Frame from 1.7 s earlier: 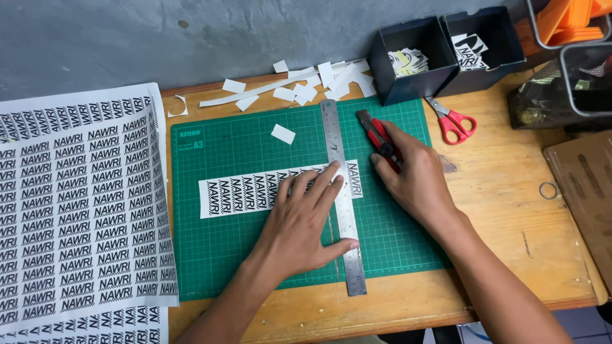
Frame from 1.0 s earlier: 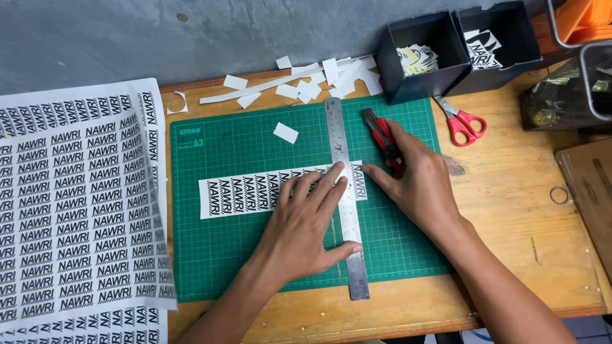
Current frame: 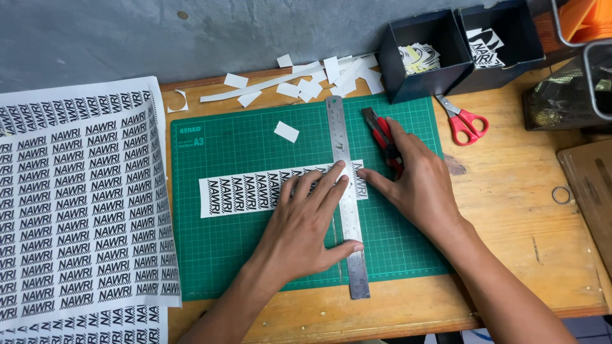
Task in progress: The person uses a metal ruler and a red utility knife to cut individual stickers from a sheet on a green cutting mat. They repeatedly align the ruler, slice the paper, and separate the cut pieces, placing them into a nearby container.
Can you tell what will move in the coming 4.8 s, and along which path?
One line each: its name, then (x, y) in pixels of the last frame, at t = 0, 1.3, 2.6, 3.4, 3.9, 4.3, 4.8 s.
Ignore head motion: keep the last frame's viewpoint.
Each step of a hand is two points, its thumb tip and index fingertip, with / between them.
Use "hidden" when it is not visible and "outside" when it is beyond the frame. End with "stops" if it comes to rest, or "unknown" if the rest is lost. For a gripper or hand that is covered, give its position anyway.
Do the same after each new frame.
right hand: (362, 173)/(389, 118) (371, 158)/(386, 119) stops

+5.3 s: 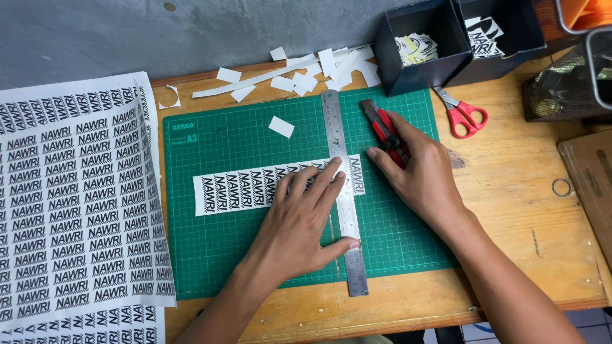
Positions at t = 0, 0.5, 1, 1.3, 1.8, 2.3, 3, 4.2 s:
red utility knife: (384, 131) (384, 131) (383, 131) (384, 131) (378, 148) (359, 179) (351, 184) (348, 187)
left hand: (359, 242)/(343, 176) (358, 241)/(343, 176) (358, 241)/(342, 175) (358, 241)/(343, 175) (355, 226)/(341, 176) (353, 229)/(339, 186) (346, 227)/(339, 189) (342, 228)/(339, 191)
right hand: (370, 150)/(384, 113) (370, 149)/(383, 114) (371, 150)/(383, 113) (370, 149)/(381, 114) (377, 164)/(379, 124) (373, 202)/(370, 161) (370, 204)/(362, 164) (371, 215)/(359, 171)

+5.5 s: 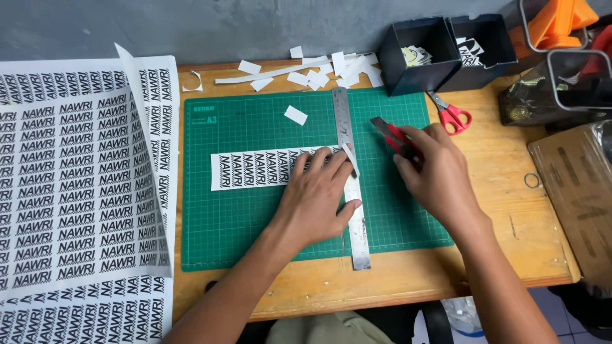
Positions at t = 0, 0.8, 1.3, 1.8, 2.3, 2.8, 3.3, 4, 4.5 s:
metal ruler: (351, 177) (352, 172) (352, 172) (352, 172) (352, 172) (343, 174) (338, 179) stops
red utility knife: (398, 140) (379, 145) stops
single NAWRI sticker: (351, 161) (359, 151) (354, 155) (351, 167) (350, 151) (371, 123) (359, 134) (351, 150) (351, 150)
left hand: (355, 205)/(348, 175) (357, 172)/(348, 123) (351, 163)/(346, 135) (337, 158)/(336, 164) (329, 149)/(329, 152) (358, 200)/(350, 151) (350, 206)/(336, 147) (336, 159)/(336, 137) (335, 158)/(333, 141)
right hand: (398, 162)/(401, 130) (367, 160)/(361, 164) (368, 158)/(364, 162) (366, 165)/(364, 169) (364, 159)/(366, 142) (381, 133)/(390, 118) (374, 139)/(377, 125) (368, 150)/(367, 136) (368, 150)/(366, 135)

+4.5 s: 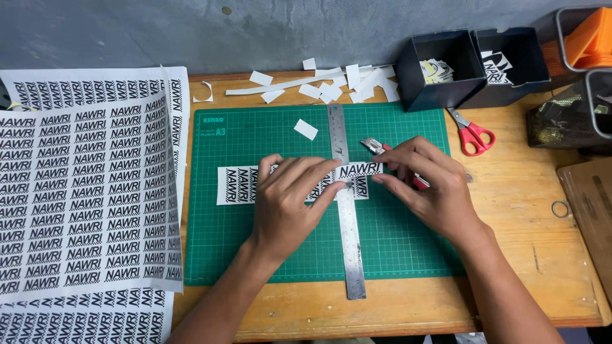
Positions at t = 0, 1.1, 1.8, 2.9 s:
single NAWRI sticker: (361, 170) (359, 169) (363, 164) (535, 74)
left hand: (342, 181)/(341, 164) (339, 178)/(340, 165) (348, 182)/(341, 153) (487, 140)/(483, 75)
right hand: (377, 173)/(377, 158) (380, 171)/(378, 158) (384, 167)/(383, 153) (541, 91)/(564, 74)

